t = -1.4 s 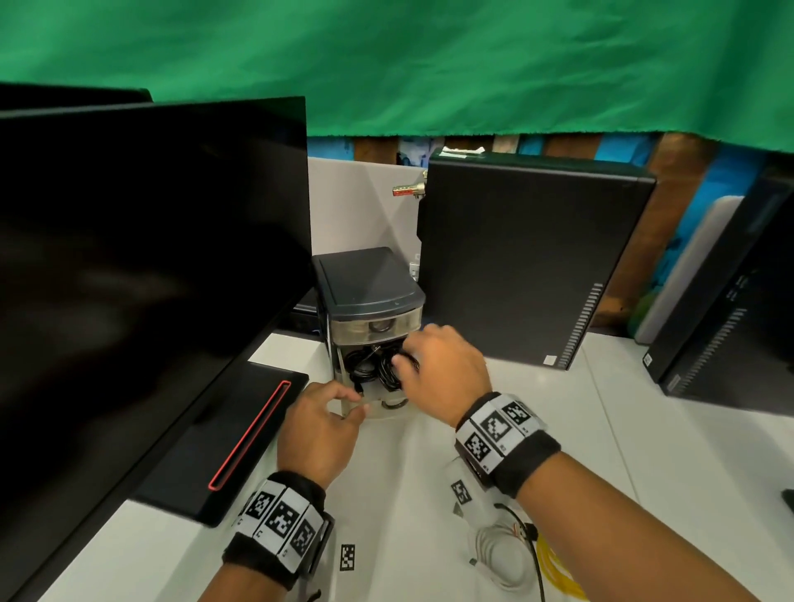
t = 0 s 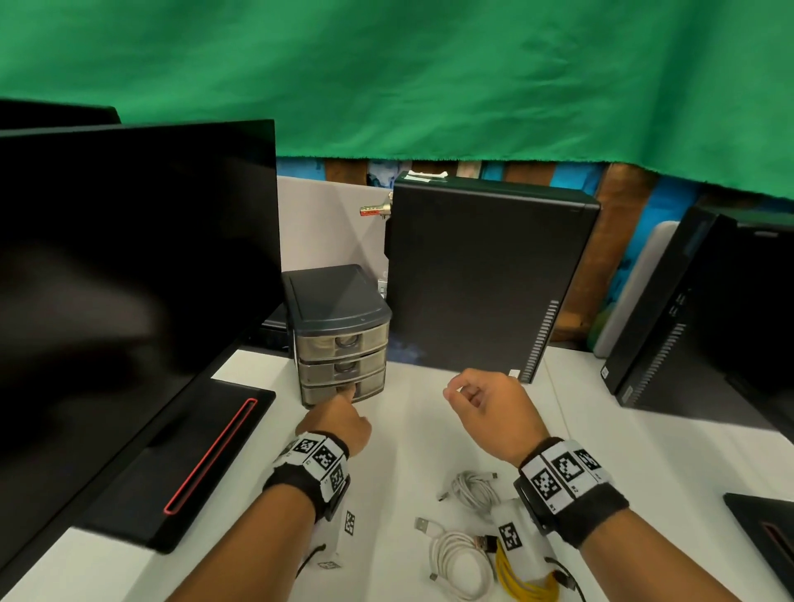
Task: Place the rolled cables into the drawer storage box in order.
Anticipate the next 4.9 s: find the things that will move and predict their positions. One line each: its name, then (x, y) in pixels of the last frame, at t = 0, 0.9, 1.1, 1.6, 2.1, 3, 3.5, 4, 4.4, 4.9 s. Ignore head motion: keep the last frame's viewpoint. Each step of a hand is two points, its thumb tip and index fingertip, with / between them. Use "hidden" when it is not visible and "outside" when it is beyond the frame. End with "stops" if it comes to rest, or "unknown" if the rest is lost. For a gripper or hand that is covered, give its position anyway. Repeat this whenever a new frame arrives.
translucent bottom drawer: (345, 390) (356, 416) (355, 428) (335, 439) (338, 433) (358, 429) (337, 438) (358, 431) stops
small grey-white coiled cable: (473, 490) (459, 479) (436, 428) (335, 420) (332, 394) stops
coiled yellow cable: (525, 578) (525, 578) (525, 578) hidden hidden (505, 500) (347, 412) (367, 403) stops
coiled white USB cable: (460, 562) (460, 562) (460, 562) (460, 562) (460, 562) (460, 562) (460, 562) (460, 562) (460, 562) outside
left hand: (359, 414)/(351, 378) (342, 449)/(339, 443) (330, 453)/(333, 444) (326, 460)/(343, 449) (333, 454)/(339, 447) (333, 457)/(338, 448) (332, 458)/(339, 449) (334, 453)/(339, 448) stops
right hand: (448, 387)/(447, 391) (465, 505)/(451, 475) (426, 457)/(424, 432) (343, 427)/(339, 405) (344, 419)/(339, 396) (507, 541)/(494, 496) (355, 422)/(355, 392) (371, 493)/(402, 468) (433, 453)/(440, 446) outside

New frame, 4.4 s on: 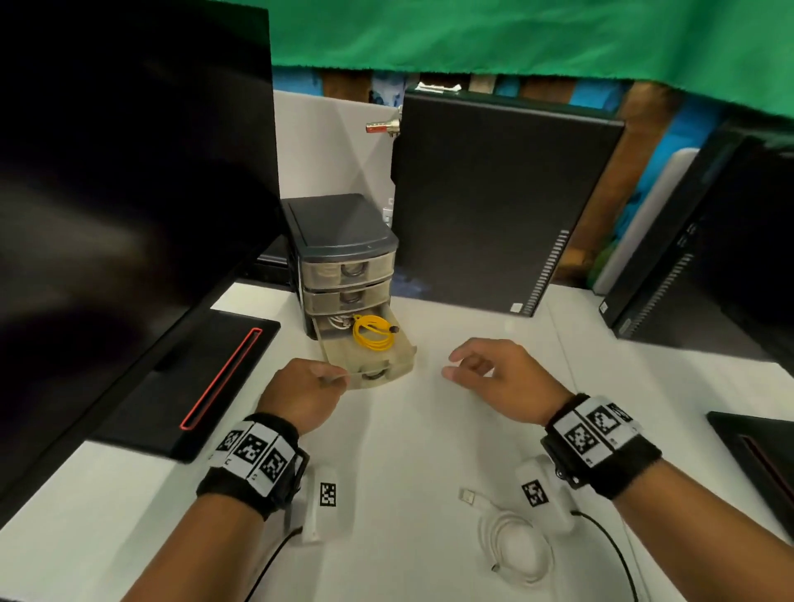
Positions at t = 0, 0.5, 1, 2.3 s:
translucent bottom drawer: (367, 355) (368, 354) (363, 361) (349, 317)
coiled white USB cable: (516, 545) (493, 532) (356, 332) hidden
left hand: (341, 376)/(350, 374) (347, 375)/(349, 372) (343, 379)/(352, 369) (365, 337)/(358, 328)
right hand: (443, 372)/(449, 366) (510, 577)/(464, 525) (350, 360)/(342, 328) (390, 302)/(386, 309)

